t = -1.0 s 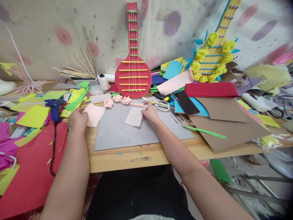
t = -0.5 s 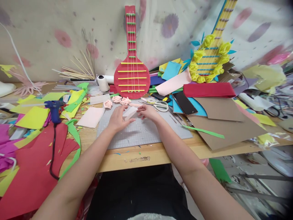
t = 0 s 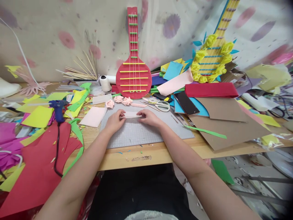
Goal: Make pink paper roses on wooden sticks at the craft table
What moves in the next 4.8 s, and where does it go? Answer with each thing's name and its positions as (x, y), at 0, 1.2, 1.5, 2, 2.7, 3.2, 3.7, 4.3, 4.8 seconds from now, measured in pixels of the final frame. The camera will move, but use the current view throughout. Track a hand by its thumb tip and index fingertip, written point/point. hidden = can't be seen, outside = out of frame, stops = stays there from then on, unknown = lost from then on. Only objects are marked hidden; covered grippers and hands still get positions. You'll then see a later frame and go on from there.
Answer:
left hand: (124, 119)/(126, 113) (122, 114)/(120, 107) (122, 114)/(122, 109) (125, 113)/(124, 112) (129, 117)/(125, 112) (124, 117)/(124, 112) (120, 116)/(122, 107) (125, 116)/(126, 108) (127, 114)/(125, 110)
right hand: (139, 120)/(136, 115) (139, 113)/(141, 109) (139, 113)/(140, 111) (137, 113)/(139, 112) (142, 115)/(141, 112) (136, 115)/(134, 112) (134, 115)/(132, 111) (135, 113)/(132, 112) (137, 111)/(134, 105)

